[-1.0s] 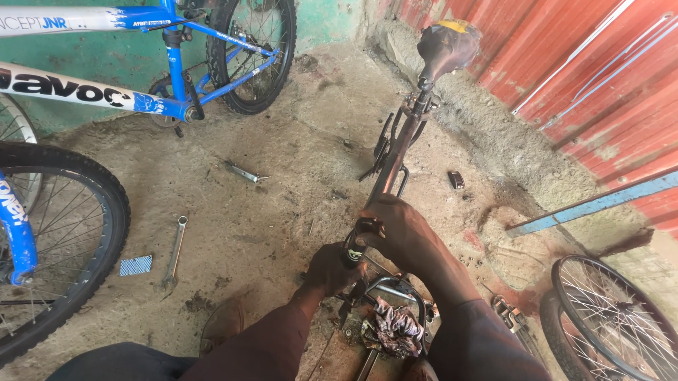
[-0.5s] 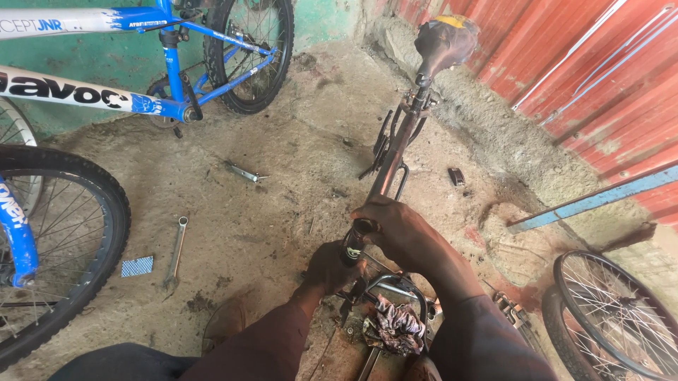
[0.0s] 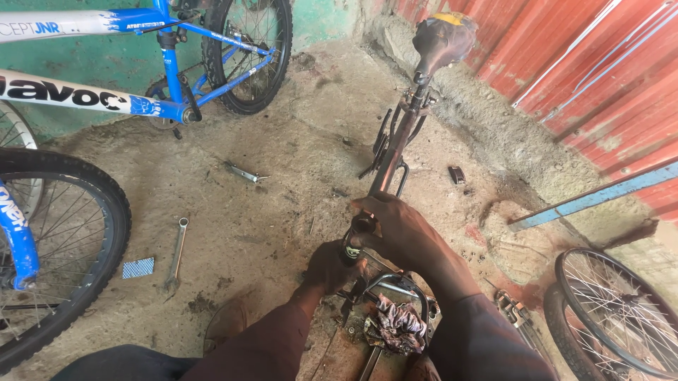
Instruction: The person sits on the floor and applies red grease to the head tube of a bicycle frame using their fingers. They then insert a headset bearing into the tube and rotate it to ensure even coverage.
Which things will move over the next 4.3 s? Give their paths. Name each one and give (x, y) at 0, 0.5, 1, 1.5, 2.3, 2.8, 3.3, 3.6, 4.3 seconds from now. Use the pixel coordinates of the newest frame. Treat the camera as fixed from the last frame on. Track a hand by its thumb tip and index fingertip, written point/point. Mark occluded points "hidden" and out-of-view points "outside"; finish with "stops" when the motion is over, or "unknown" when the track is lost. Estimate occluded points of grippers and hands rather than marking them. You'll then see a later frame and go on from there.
dark bicycle frame with saddle: (392, 157) (392, 156) (394, 162) (401, 170) (389, 168) (385, 157) (388, 160) (404, 162) (394, 155)
left hand: (367, 265)/(353, 260) (367, 265)/(354, 260) (370, 270)/(357, 263) (369, 274)/(358, 267) (351, 256)/(329, 259) (349, 256)/(328, 259) (354, 262)/(330, 261) (350, 272)/(315, 246) (354, 254)/(333, 220)
right hand: (357, 241)/(353, 213) (361, 232)/(378, 225) (366, 235)/(372, 219) (378, 243)/(370, 242) (351, 238)/(340, 233) (343, 232)/(351, 222) (346, 237)/(340, 230) (360, 230)/(342, 229) (351, 231)/(345, 223)

